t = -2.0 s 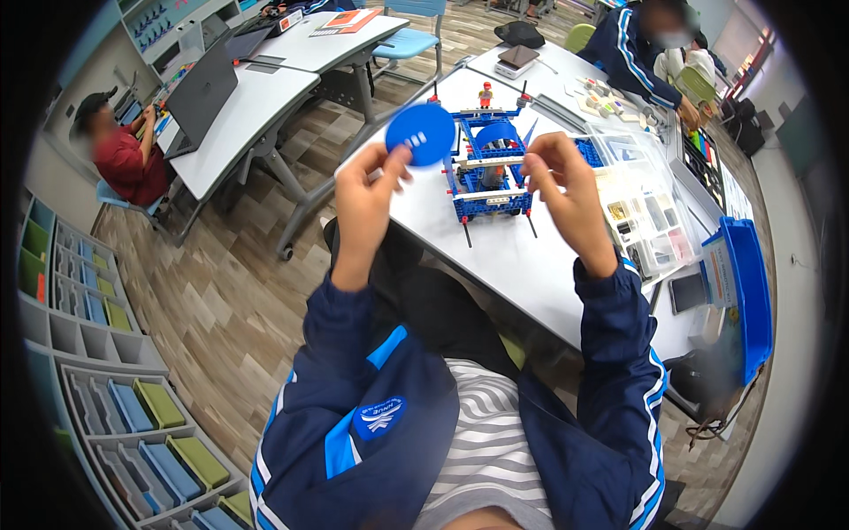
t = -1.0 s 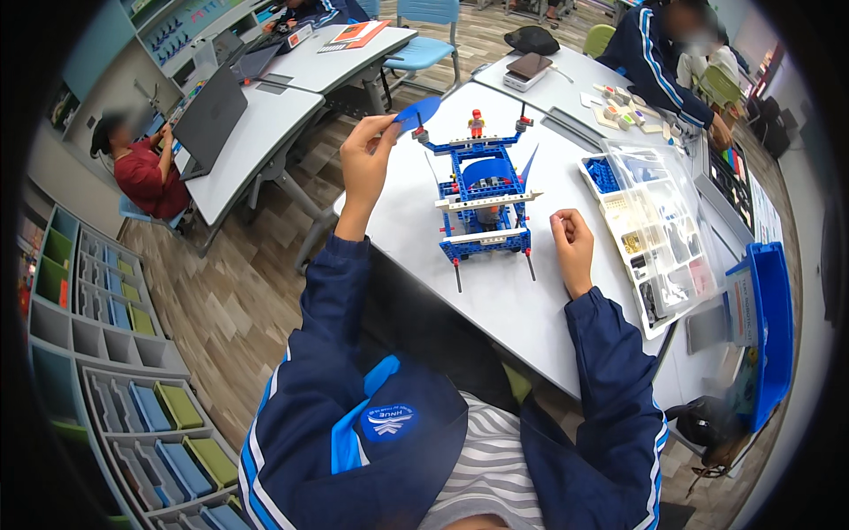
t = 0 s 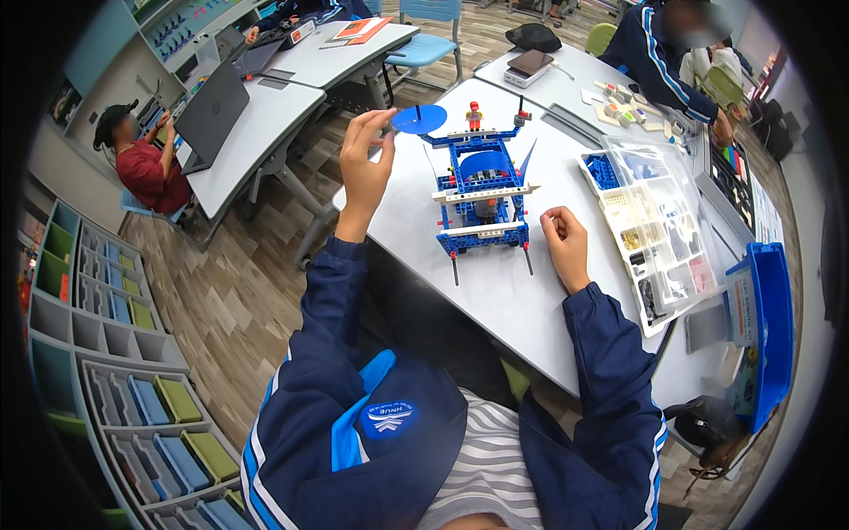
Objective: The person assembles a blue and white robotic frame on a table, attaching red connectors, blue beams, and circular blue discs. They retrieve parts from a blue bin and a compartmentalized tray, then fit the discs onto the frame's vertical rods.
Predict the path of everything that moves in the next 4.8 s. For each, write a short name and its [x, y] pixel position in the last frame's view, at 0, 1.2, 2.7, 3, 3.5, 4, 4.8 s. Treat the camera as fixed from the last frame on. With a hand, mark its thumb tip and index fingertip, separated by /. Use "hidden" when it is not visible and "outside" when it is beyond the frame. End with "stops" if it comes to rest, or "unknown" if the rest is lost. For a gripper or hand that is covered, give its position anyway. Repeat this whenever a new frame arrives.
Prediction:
blue disc with a row of holes: [419, 119] [442, 171] [458, 274] [446, 284] [720, 245] hidden hidden
left hand: [391, 134]/[397, 110] [429, 172]/[436, 171] [451, 287]/[448, 280] [436, 289]/[432, 287] [444, 280]/[440, 257] [456, 287]/[462, 279] [710, 358]/[743, 335]
right hand: [544, 218]/[545, 221] [540, 221]/[541, 224] [542, 220]/[542, 223] [543, 218]/[541, 215] [710, 264]/[716, 256] [741, 364]/[751, 359] [726, 370]/[739, 361]

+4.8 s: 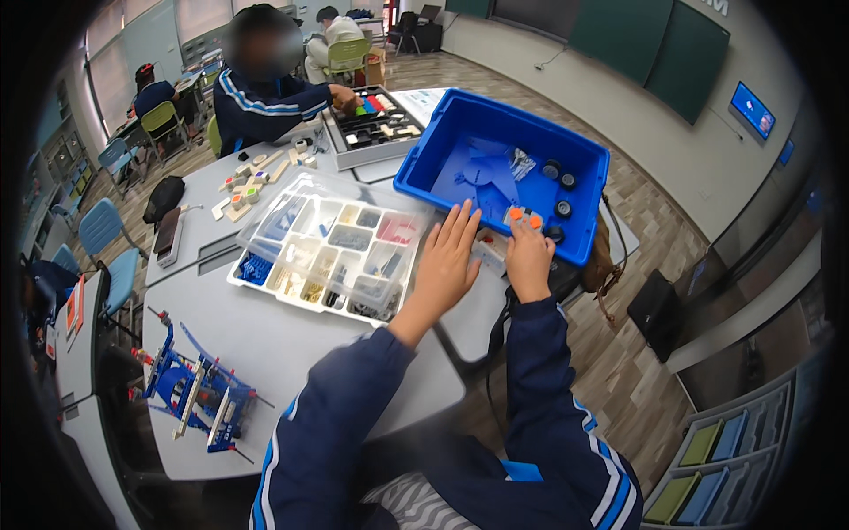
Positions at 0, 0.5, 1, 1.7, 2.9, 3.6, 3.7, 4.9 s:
blue disc with a row of holes: hidden hidden hidden [510, 163] [255, 450] [255, 450] [254, 450] [229, 433]
blue disc with a center hole: hidden hidden hidden hidden [287, 382] [290, 384] [290, 384] [267, 380]
blue plastic bin: [504, 175] [495, 166] [492, 166] [488, 162] [491, 185] stops
left hand: [475, 264]/[475, 219] [468, 255]/[474, 213] [466, 258]/[475, 218] [464, 247]/[478, 208] [261, 459]/[256, 451] [257, 460]/[255, 457] [256, 460]/[253, 457] [234, 450]/[222, 445]
right hand: [511, 238]/[514, 219] [500, 211]/[498, 204] [496, 232]/[497, 206] [514, 167]/[509, 165] [287, 378]/[288, 384] [292, 384]/[292, 384] [292, 385]/[291, 385] [270, 379]/[269, 377]

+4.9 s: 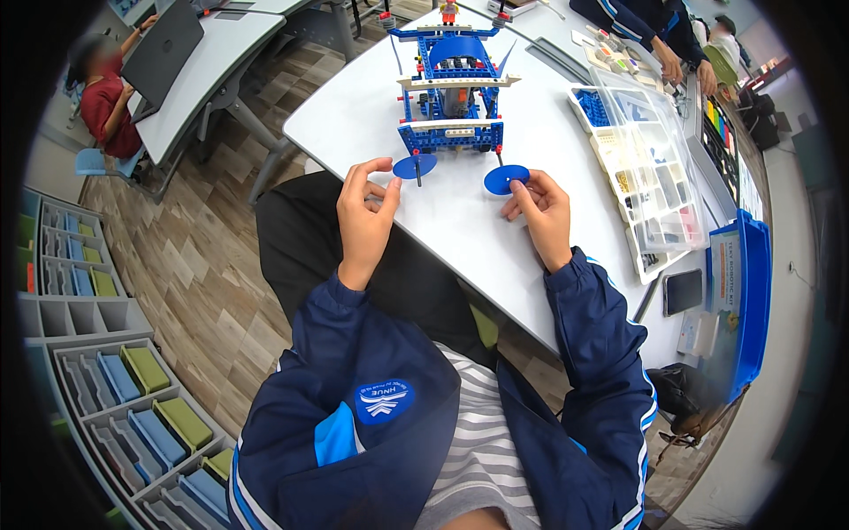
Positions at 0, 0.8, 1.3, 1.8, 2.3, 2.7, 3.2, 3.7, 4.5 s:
blue disc with a row of holes: [414, 166] [416, 167] [434, 232] [397, 112] [406, 85] [471, 144] [798, 342] hidden hidden
blue disc with a center hole: [507, 179] [506, 189] [498, 197] [536, 105] [511, 80] [475, 143] [798, 342] hidden hidden
blue and white robot frame: [452, 86] [452, 86] [452, 86] [452, 86] [452, 86] [452, 86] [453, 89] [470, 127] [456, 65]
left hand: [397, 181]/[390, 164] [400, 179]/[397, 168] [412, 234]/[426, 216] [366, 118]/[376, 111] [386, 86]/[389, 64] [442, 149]/[436, 109] [424, 148]/[413, 130] [441, 187]/[427, 162] [399, 111]/[395, 98]
right hand: [514, 183]/[510, 179] [514, 195]/[517, 190] [508, 204]/[510, 199] [555, 103]/[544, 107] [527, 72]/[526, 87] [483, 129]/[491, 135] [802, 349]/[801, 363] [746, 289]/[758, 298] [549, 222]/[562, 207]

